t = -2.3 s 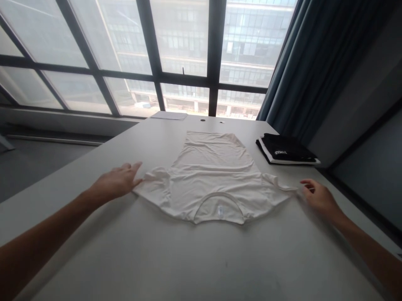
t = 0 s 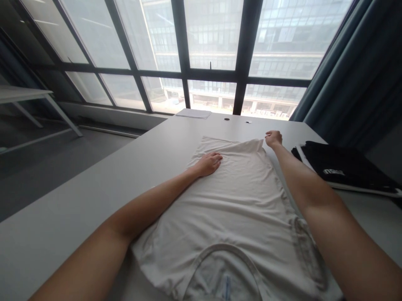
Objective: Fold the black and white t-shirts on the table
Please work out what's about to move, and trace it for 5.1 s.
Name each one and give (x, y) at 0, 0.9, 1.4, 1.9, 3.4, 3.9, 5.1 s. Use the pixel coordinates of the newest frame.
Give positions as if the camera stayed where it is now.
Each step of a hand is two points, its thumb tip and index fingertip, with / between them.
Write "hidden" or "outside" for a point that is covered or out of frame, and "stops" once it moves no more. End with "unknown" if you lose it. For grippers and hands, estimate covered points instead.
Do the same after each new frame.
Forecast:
white t-shirt: (227, 205) (229, 201) (231, 202) (230, 202) (228, 201) (228, 200) (229, 225)
left hand: (220, 163)/(224, 160) (206, 139)/(205, 139) (208, 137)/(208, 133) (225, 146)/(225, 143) (214, 141)/(212, 136) (216, 150)/(217, 144) (228, 202)/(231, 184)
right hand: (266, 139)/(266, 136) (259, 145)/(262, 146) (269, 145)/(269, 145) (264, 144)/(265, 144) (255, 146)/(257, 143) (256, 155)/(258, 151) (234, 201)/(235, 185)

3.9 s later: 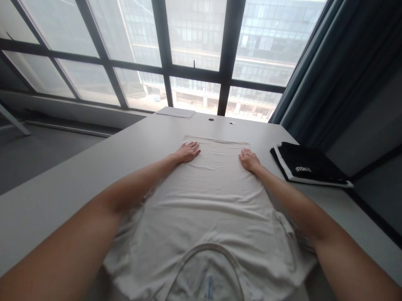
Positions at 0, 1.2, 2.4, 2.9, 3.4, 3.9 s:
white t-shirt: (212, 201) (212, 215) stops
left hand: (200, 151)/(201, 145) (212, 203)/(215, 185) (201, 244)/(218, 224) (203, 269)/(225, 239) (207, 247)/(224, 224) (205, 258)/(224, 233)
right hand: (239, 155)/(240, 151) (218, 202)/(219, 185) (223, 248)/(217, 215) (247, 240)/(241, 215) (249, 227)/(243, 205) (276, 225)/(265, 206)

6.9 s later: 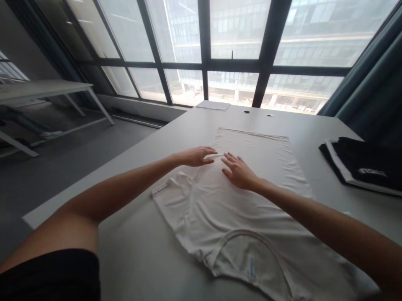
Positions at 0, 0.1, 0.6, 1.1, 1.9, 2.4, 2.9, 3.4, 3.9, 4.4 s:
left hand: (215, 161)/(218, 153) (200, 169)/(201, 161) (168, 193)/(164, 192) (198, 182)/(198, 181) (203, 226)/(217, 204) (202, 179)/(202, 177) (194, 215)/(185, 215) (178, 230)/(178, 231) (199, 202)/(201, 203) (211, 200)/(214, 180)
right hand: (224, 169)/(221, 158) (211, 185)/(205, 171) (191, 205)/(188, 184) (206, 173)/(201, 180) (217, 187)/(210, 171) (206, 193)/(201, 188) (202, 210)/(200, 213) (205, 205)/(203, 211) (210, 191)/(200, 191) (223, 179)/(215, 169)

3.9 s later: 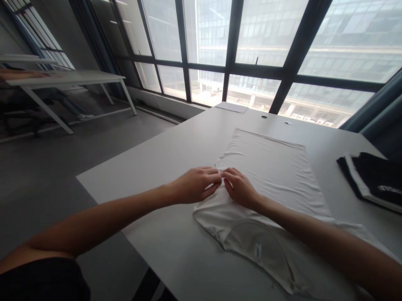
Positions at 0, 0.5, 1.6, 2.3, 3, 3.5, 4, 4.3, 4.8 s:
white t-shirt: (264, 194) (264, 194) (256, 187) (258, 190) (264, 194) stops
left hand: (217, 186)/(218, 188) (225, 189)/(230, 173) (361, 225)/(374, 226) (348, 233)/(366, 240) (323, 208)/(333, 220) (304, 207)/(307, 214) (322, 226)/(330, 231) (293, 260)/(309, 249) (291, 227)/(296, 203)
right hand: (225, 181)/(217, 180) (238, 173)/(231, 164) outside/(401, 271) outside (343, 243)/(331, 231) (327, 226)/(317, 216) (321, 235)/(313, 213) (318, 223)/(310, 203) (306, 206)/(300, 191)

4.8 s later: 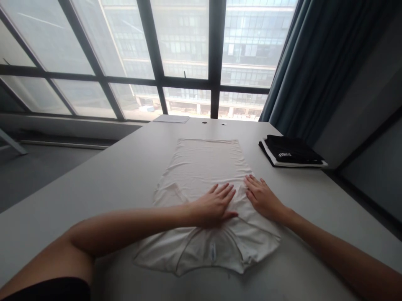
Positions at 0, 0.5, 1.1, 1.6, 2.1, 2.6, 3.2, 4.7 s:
white t-shirt: (209, 196) (209, 196) (209, 196) (209, 196) (209, 196) (209, 196) (210, 186) (210, 170)
left hand: (236, 215)/(237, 192) (187, 196)/(186, 182) (186, 197)/(184, 182) (186, 199)/(180, 182) (188, 212)/(190, 189) (158, 295)/(188, 246) (169, 221)/(174, 222) (175, 162)/(169, 163)
right hand: (246, 190)/(240, 179) (230, 196)/(230, 181) (235, 195)/(233, 178) (232, 198)/(232, 182) (236, 204)/(231, 187) (257, 267)/(235, 236) (254, 220)/(252, 225) (243, 160)/(244, 162)

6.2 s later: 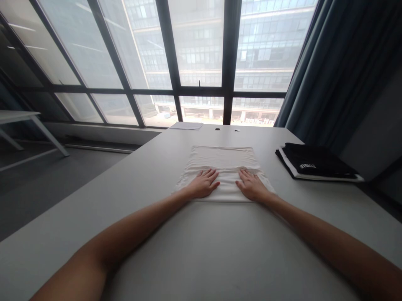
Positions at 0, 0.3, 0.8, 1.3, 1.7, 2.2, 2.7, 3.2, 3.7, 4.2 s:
white t-shirt: (224, 174) (224, 174) (224, 174) (224, 174) (224, 175) (224, 174) (224, 175) (224, 175) (224, 176) (225, 192)
left hand: (219, 183)/(220, 173) (209, 179)/(207, 168) (206, 177)/(205, 168) (181, 204)/(191, 189) (178, 199)/(181, 195) (178, 198)/(181, 196) (182, 192)/(185, 190) (190, 200)/(197, 185) (175, 199)/(186, 195) (164, 205)/(168, 205)
right hand: (236, 181)/(237, 172) (251, 178)/(252, 171) (244, 173)/(245, 165) (262, 202)/(252, 187) (277, 202)/(282, 204) (279, 199)/(278, 202) (279, 185)/(273, 184) (261, 199)/(255, 184) (274, 200)/(266, 198) (300, 210)/(296, 210)

